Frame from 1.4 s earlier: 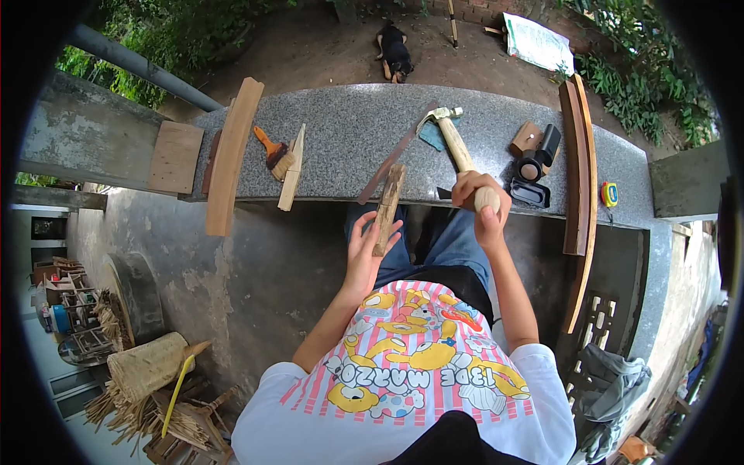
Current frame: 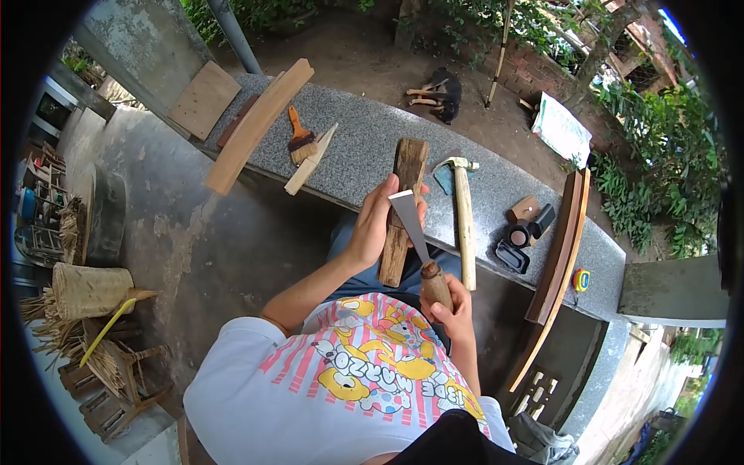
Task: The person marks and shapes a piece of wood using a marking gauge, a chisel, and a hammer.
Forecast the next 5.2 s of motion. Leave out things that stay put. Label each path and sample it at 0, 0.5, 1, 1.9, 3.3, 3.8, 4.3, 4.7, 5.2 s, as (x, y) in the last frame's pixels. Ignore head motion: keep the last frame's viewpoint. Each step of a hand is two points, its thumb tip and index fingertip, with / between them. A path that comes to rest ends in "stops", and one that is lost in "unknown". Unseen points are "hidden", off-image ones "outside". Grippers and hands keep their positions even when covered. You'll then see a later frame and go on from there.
rough brown wood block: (401, 212) (370, 204) (344, 206) (338, 214) (344, 221) (357, 225) (391, 216) (112, 314) hidden
chisel with wooden handle: (425, 258) (401, 254) (380, 257) (369, 269) (371, 273) (385, 280) (418, 268) (615, 452) hidden
left hand: (386, 175)/(426, 190) (382, 188)/(389, 182) (355, 191)/(362, 183) (345, 206)/(355, 198) (350, 211)/(355, 204) (364, 211)/(377, 204) (415, 221)/(412, 199) unknown
right hand: (431, 307)/(428, 283) (430, 319)/(434, 289) (592, 380)/(636, 328) (545, 405)/(575, 363) (578, 417)/(597, 380) (617, 415)/(643, 367) (406, 305)/(410, 269) unknown

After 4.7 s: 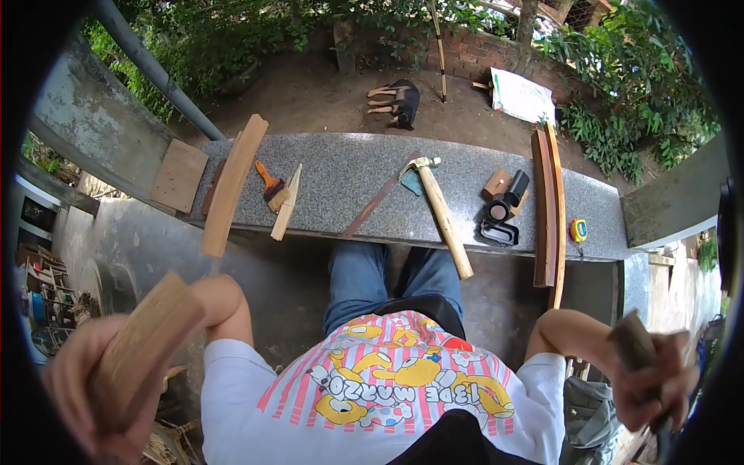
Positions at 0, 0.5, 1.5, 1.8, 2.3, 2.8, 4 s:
rough brown wood block: (137, 355) hidden hidden hidden hidden (390, 237) (373, 246)
chisel with wooden handle: (649, 384) hidden hidden hidden hidden (425, 262) (409, 277)

